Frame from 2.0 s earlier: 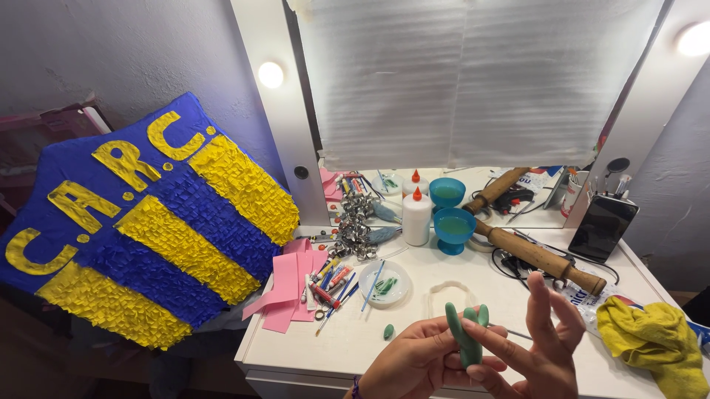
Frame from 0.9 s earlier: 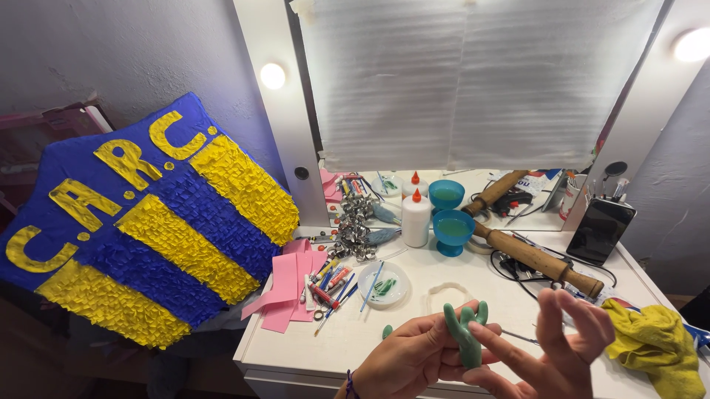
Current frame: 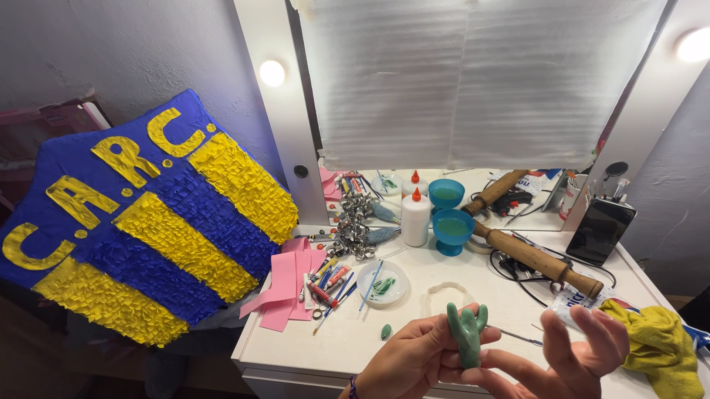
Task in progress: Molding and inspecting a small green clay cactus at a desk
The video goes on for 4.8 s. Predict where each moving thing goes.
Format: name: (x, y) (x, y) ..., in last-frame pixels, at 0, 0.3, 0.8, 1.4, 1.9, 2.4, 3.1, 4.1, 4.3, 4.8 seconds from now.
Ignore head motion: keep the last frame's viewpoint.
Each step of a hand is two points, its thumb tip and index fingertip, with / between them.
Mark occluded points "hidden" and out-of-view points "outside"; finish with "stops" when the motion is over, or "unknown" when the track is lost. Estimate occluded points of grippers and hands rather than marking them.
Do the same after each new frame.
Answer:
green clay cactus: (467, 337) (468, 336) (465, 330) (464, 327) (470, 334) (475, 322) (475, 276) (475, 235) (478, 232) (499, 248)
left hand: (456, 317)/(488, 318) (456, 318)/(487, 315) (449, 317)/(478, 303) (446, 311)/(474, 296) (447, 321)/(478, 297) (457, 330)/(482, 294) (455, 268)/(484, 247) (460, 229)/(483, 213) (469, 237)/(462, 203) (469, 240)/(464, 206)
right hand: (470, 376)/(478, 344) (475, 373)/(472, 344) (471, 371)/(474, 344) (470, 360)/(477, 348) (485, 369)/(490, 337) (472, 340)/(480, 334) (528, 284)/(546, 282) (485, 274)/(523, 232) (464, 266)/(511, 221) (496, 261)/(524, 225)

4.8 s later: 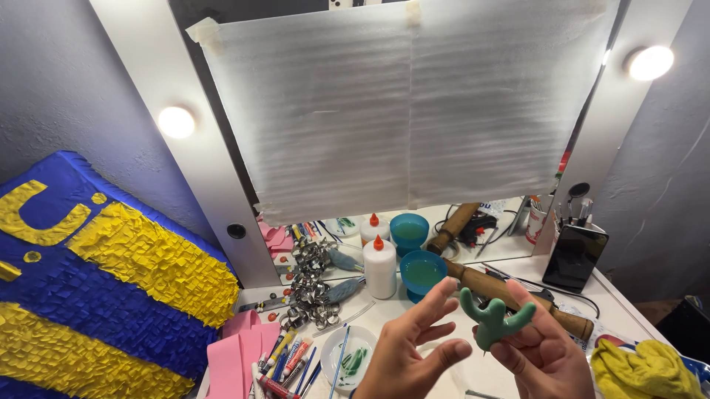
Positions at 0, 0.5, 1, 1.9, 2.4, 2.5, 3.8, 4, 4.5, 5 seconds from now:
green clay cactus: (494, 321) (507, 353) outside outside (442, 392) (444, 390) (455, 398) outside outside outside
left hand: (468, 343)/(447, 281) (463, 361)/(450, 307) outside/(466, 355) outside outside outside (436, 387)/(443, 375) outside/(454, 388) outside outside
right hand: (496, 344)/(515, 286) (523, 372)/(536, 304) outside/(551, 350) outside/(508, 354) outside/(464, 339) outside/(466, 339) outside/(481, 350) outside/(490, 361) outside outside

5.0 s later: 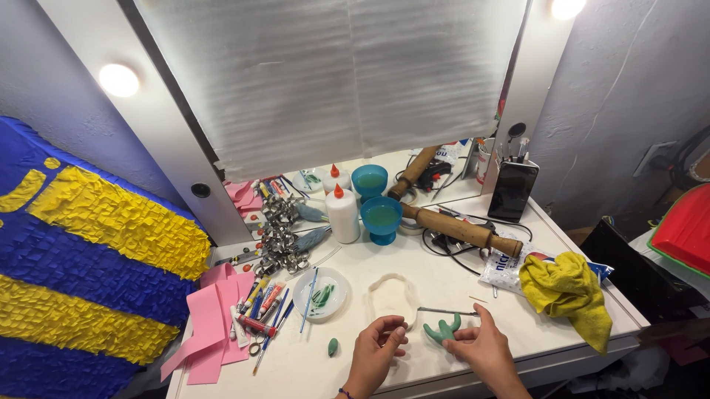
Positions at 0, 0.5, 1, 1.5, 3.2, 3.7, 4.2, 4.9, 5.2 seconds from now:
yellow cloth: (566, 290) (568, 280) (539, 301) (524, 299) (592, 354) (559, 333) (581, 341) (580, 334) (568, 265)
left hand: (403, 328)/(404, 321) (423, 319)/(424, 308) (538, 309)/(545, 300) (528, 309)/(527, 305) (579, 365)/(593, 350) (559, 347)/(548, 330) (579, 341)/(582, 339) (539, 358)/(561, 315) unknown
right hand: (443, 343)/(476, 305) (535, 289)/(588, 274) (548, 317)/(561, 303) (526, 325)/(546, 337) unknown

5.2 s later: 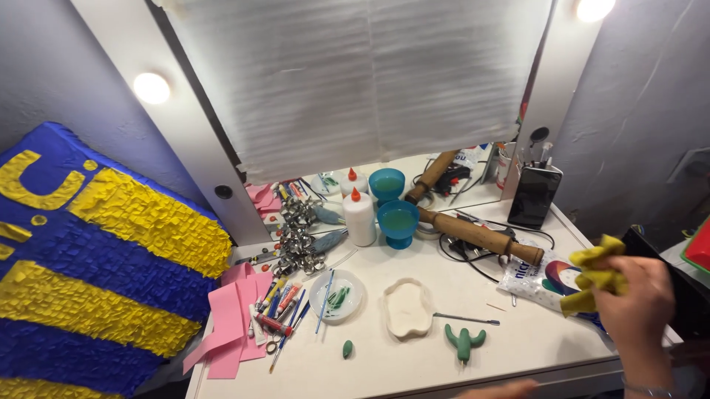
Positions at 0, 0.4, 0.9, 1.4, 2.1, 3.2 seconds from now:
yellow cloth: (595, 275) (571, 276) (578, 282) stops
small oval piece of green clay: (347, 349) (347, 349) (356, 341) (402, 371) outside hidden
right hand: (600, 286)/(604, 263) (551, 283)/(571, 255) (481, 326)/(484, 297) (409, 378)/(405, 364) outside/(408, 392) (433, 311)/(436, 310)

